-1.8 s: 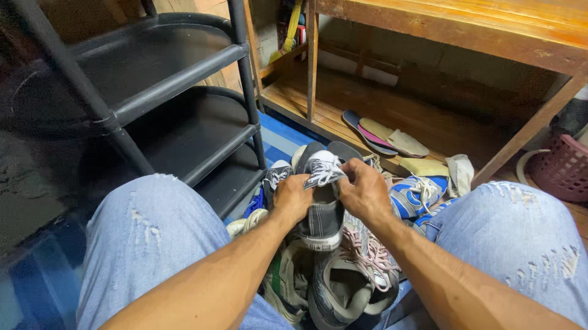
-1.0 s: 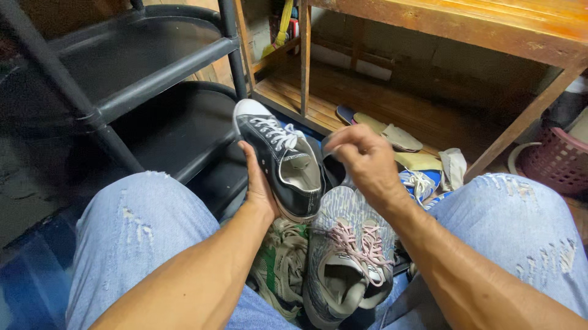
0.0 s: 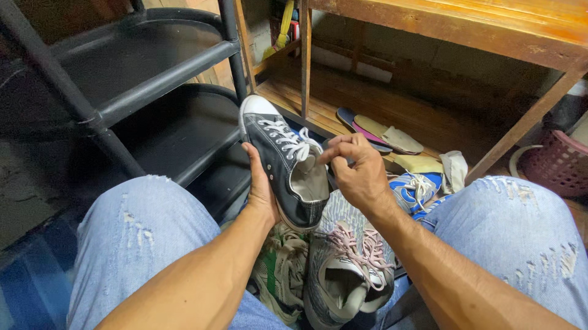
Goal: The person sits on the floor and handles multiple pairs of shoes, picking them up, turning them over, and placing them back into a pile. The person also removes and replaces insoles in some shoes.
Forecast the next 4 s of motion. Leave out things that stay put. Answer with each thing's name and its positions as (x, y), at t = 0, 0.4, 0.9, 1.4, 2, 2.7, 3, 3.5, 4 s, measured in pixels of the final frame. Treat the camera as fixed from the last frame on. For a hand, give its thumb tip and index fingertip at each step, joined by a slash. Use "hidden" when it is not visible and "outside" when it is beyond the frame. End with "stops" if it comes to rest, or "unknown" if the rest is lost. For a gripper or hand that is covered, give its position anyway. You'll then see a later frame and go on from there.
black canvas sneaker with white toe cap: (285, 165) (273, 161) (297, 169) (307, 189) (310, 211) (342, 190) (370, 172) (354, 164) (351, 162)
left hand: (242, 145)/(297, 145) (231, 149)/(286, 144) (262, 142)/(315, 154) (285, 150)/(314, 167) (314, 181)/(314, 171) (298, 162)/(302, 166) (265, 185)/(261, 182) (277, 199)/(276, 191) (265, 178)/(265, 170)
right hand: (334, 163)/(319, 165) (299, 203)/(303, 201) (311, 193)/(310, 169) (328, 153)/(331, 154) (331, 164)/(328, 167) (364, 171)/(358, 156) (379, 167)/(379, 151) (359, 164)/(358, 150) (348, 159)/(344, 150)

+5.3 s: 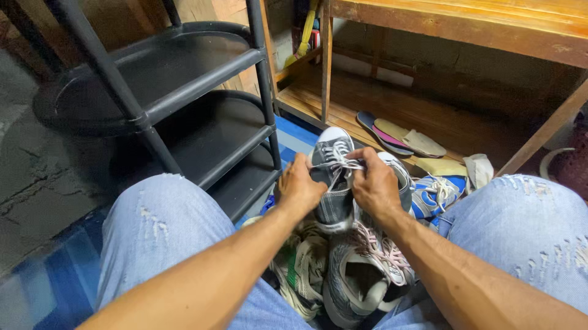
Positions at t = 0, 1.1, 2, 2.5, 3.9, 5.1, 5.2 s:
black canvas sneaker with white toe cap: (333, 179) (323, 200) (327, 209) (327, 201) (317, 184) (304, 165) (303, 167)
left hand: (326, 184)/(310, 167) (317, 172)/(311, 171) (328, 185)/(319, 169) (316, 171)/(309, 166) (285, 149)/(317, 161) (252, 142)/(295, 137) (253, 145)/(295, 140)
right hand: (360, 168)/(353, 158) (337, 211)/(325, 191) (334, 168)/(337, 168) (346, 168)/(342, 166) (335, 173)/(332, 161) (365, 151)/(353, 156) (347, 171)/(333, 169)

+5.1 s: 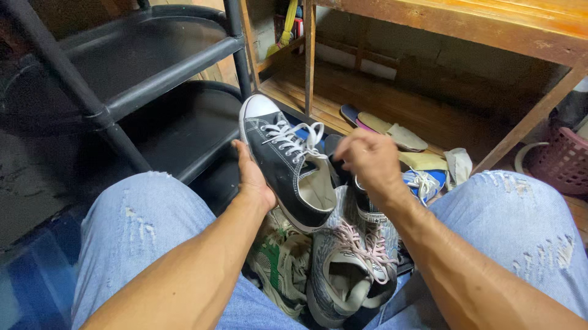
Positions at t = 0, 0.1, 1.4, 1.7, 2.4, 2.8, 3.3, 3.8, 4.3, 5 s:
black canvas sneaker with white toe cap: (369, 204) (369, 204) (369, 204) (369, 204) (369, 204) (369, 204) (369, 204) (363, 173) (361, 169) (344, 196)
black canvas sneaker with white toe cap: (287, 163) (286, 164) (303, 214) (304, 214) (289, 191) (275, 195) (278, 173) (280, 176) (293, 175) (320, 186)
left hand: (232, 139)/(278, 133) (233, 142)/(278, 136) (316, 183)/(305, 172) (307, 181)/(301, 180) (289, 154)/(301, 169) (252, 168)/(270, 174) (287, 187)/(274, 192) (276, 205)/(275, 206) (285, 195)/(282, 190) (299, 198)/(292, 179)
right hand: (350, 147)/(337, 152) (331, 168)/(318, 166) (319, 170)/(322, 169) (317, 178)/(320, 173) (315, 193)/(305, 180) (288, 208)/(302, 195) (300, 195)/(293, 190) (348, 160)/(354, 153) (360, 177)/(361, 172) (385, 165)/(382, 171)

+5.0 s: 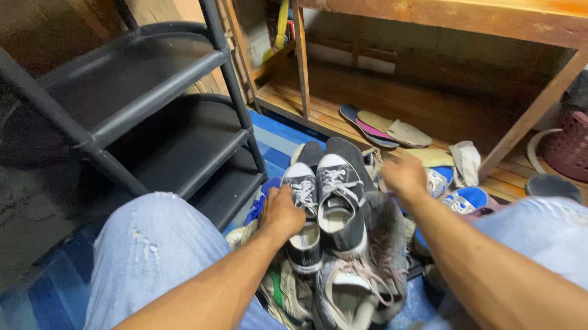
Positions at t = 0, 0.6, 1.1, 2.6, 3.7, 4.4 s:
black canvas sneaker with white toe cap: (301, 215) (302, 215) (305, 246) stops
blue sneaker with white stripes: (435, 182) (419, 183) (380, 155) (315, 198) (308, 168) (306, 175)
left hand: (298, 210)/(289, 190) (300, 199)/(296, 189) (313, 186)/(308, 187) (317, 189)/(308, 169) (309, 184)/(288, 145) (308, 168)/(306, 164)
right hand: (385, 168)/(383, 174) (409, 183)/(418, 185) (381, 144)/(397, 139) (333, 170)/(337, 168) (319, 192)/(321, 188) (329, 187)/(352, 180)

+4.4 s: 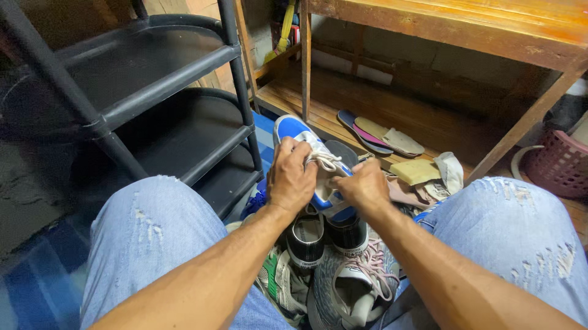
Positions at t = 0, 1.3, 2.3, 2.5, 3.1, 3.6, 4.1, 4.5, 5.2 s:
blue sneaker with white stripes: (314, 167) (317, 158) (322, 148) (327, 142) (321, 135) (338, 148) (344, 142) (333, 146) (353, 154)
left hand: (315, 161)/(313, 158) (307, 175)/(299, 145) (316, 184)/(314, 182) (324, 187)/(320, 185) (310, 180)/(310, 195) (331, 180)/(324, 206) (334, 183)/(330, 176) (330, 177)/(325, 178) (325, 179)/(325, 175)
right hand: (332, 182)/(354, 176) (329, 179)/(342, 159) (330, 182)/(331, 188) (334, 186)/(336, 190) (346, 164)/(352, 169) (345, 178)/(343, 181) (350, 178)/(355, 183) (346, 171)/(357, 172) (354, 172)/(350, 183)

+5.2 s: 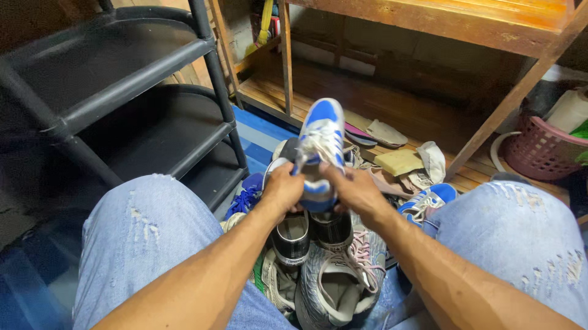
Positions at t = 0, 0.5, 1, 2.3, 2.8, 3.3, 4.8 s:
blue sneaker with white stripes: (321, 153) (346, 172) (373, 182) (369, 200) stops
blue sneaker with white stripes: (425, 204) (424, 200) (440, 190) (290, 140) (259, 171) (246, 173) (266, 172)
left hand: (303, 177)/(303, 173) (325, 177)/(326, 185) (351, 184)/(351, 199) (264, 120)/(307, 136) (239, 143)/(287, 158) (227, 152)/(272, 158) (251, 151)/(292, 162)
right hand: (331, 169)/(329, 180) (387, 204)/(398, 215) (399, 188)/(416, 193) (302, 183)/(302, 170) (275, 187)/(271, 186) (267, 191)/(266, 193) (286, 191)/(283, 185)

